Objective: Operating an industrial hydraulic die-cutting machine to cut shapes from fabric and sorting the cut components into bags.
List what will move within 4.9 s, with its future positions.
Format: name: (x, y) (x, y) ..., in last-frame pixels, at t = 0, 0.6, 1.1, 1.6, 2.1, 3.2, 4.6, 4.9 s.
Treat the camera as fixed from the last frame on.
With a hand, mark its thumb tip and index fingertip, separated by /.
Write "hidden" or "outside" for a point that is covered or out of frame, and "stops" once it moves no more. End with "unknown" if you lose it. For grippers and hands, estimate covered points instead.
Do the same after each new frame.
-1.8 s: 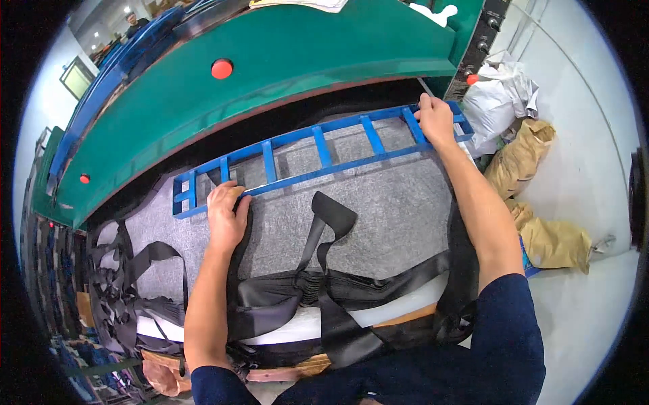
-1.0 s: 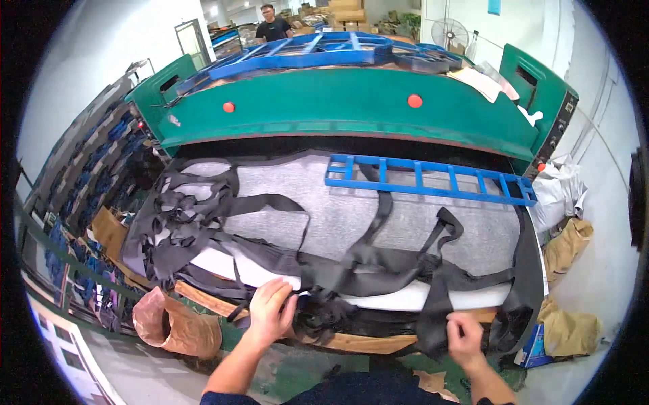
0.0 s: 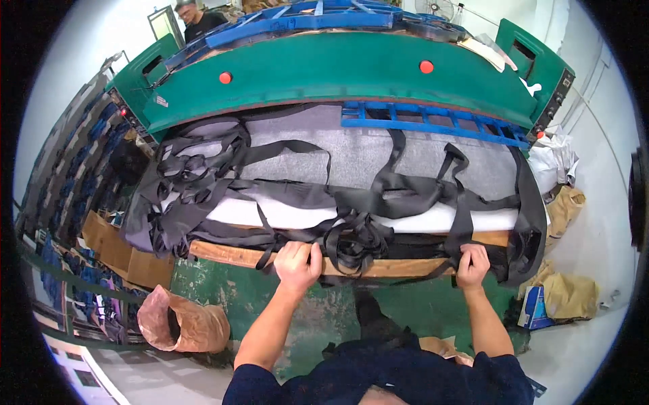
sliding cutting table with wooden handle bar: (335, 266) (315, 270) (308, 267) (308, 267) (308, 267) (308, 267) (350, 266) (342, 274)
left hand: (315, 245)/(310, 253) (311, 250)/(303, 257) (221, 93)/(219, 95) (228, 99)/(224, 100) (232, 105)/(228, 106) (279, 152)/(274, 140) (305, 245)/(300, 255) (307, 249)/(303, 255)
right hand: (469, 251)/(466, 251) (475, 224)/(476, 221) (449, 90)/(452, 97) (447, 101)/(452, 106) (444, 109)/(450, 114) (449, 129)/(448, 125) (411, 262)/(418, 254) (415, 266)/(419, 254)

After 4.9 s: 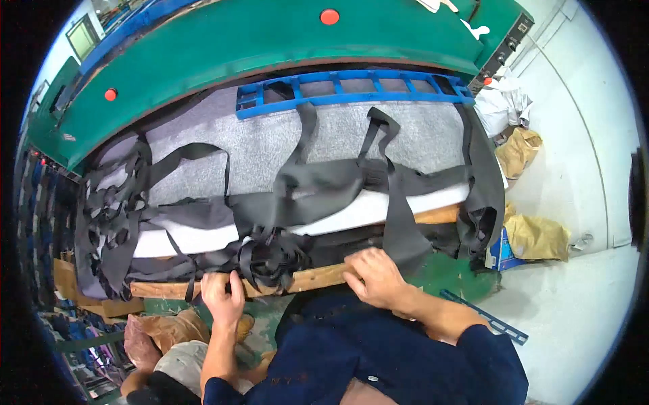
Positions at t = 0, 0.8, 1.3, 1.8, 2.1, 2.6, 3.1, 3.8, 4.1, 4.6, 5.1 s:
blue ladder-shaped cutting die: (360, 88) (345, 101) (340, 89) (266, 105) (189, 132) (152, 146) stops
sliding cutting table with wooden handle bar: (279, 283) (282, 309) stops
left hand: (232, 275)/(229, 283) (250, 126)/(243, 122) (243, 121)/(239, 119) (157, 162)/(150, 158) (103, 190)/(98, 185) (82, 195)/(79, 191) stops
right hand: (349, 276)/(350, 263) (398, 84)/(408, 80) (407, 80)/(414, 78) (339, 89)/(346, 85) (223, 115)/(236, 107) (152, 136)/(166, 130) (147, 137)/(157, 134) stops

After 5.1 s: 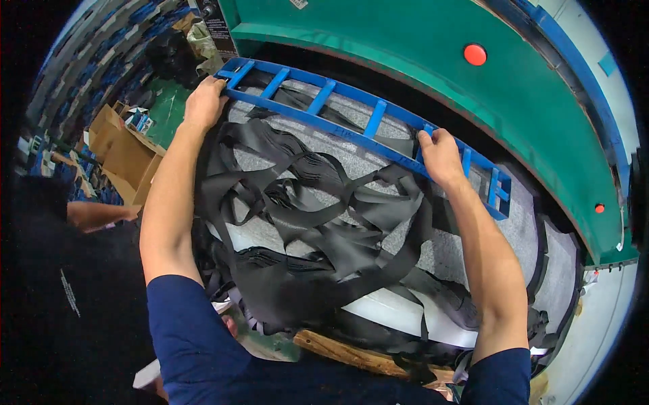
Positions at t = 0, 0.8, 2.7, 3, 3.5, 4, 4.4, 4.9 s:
left hand: (222, 97)/(224, 84) (269, 104)/(278, 91) (281, 103)/(293, 95) (287, 94)/(291, 88) (281, 90)/(300, 78) (274, 106)/(300, 77) (276, 92)/(283, 88) (274, 99)/(284, 82)

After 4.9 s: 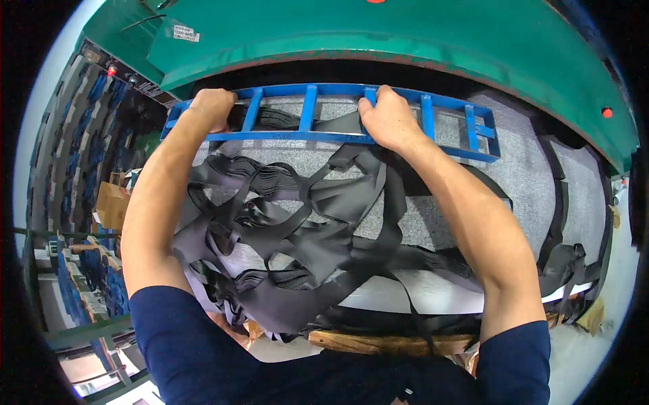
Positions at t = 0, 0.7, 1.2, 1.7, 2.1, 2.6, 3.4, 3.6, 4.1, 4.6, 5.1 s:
blue ladder-shaped cutting die: (310, 109) (333, 113) (333, 113) (333, 113) (333, 113) (333, 113) (333, 113) (333, 113) (333, 113) hidden hidden
sliding cutting table with wooden handle bar: (418, 345) (418, 345) (453, 318) (451, 326) (447, 324) (451, 312) (441, 322) (432, 323) (428, 323) (435, 324) (437, 325)
left hand: (222, 126)/(225, 106) (296, 290)/(291, 284) (418, 325)/(414, 326) (409, 325)/(410, 330) (407, 327)/(407, 329) (404, 309)/(398, 309) (406, 313)/(399, 322) (406, 314)/(401, 325) (408, 317)/(404, 323) (408, 319)/(405, 324) (396, 147)/(387, 135)
right hand: (365, 100)/(381, 102) (561, 258)/(562, 250) (550, 306)/(553, 300) (542, 300)/(543, 298) (544, 300)/(543, 299) (536, 301)/(535, 299) (543, 304)/(546, 296) (499, 236)/(511, 205) (470, 153)/(472, 131) (476, 180)/(487, 146) (602, 204)/(618, 195)

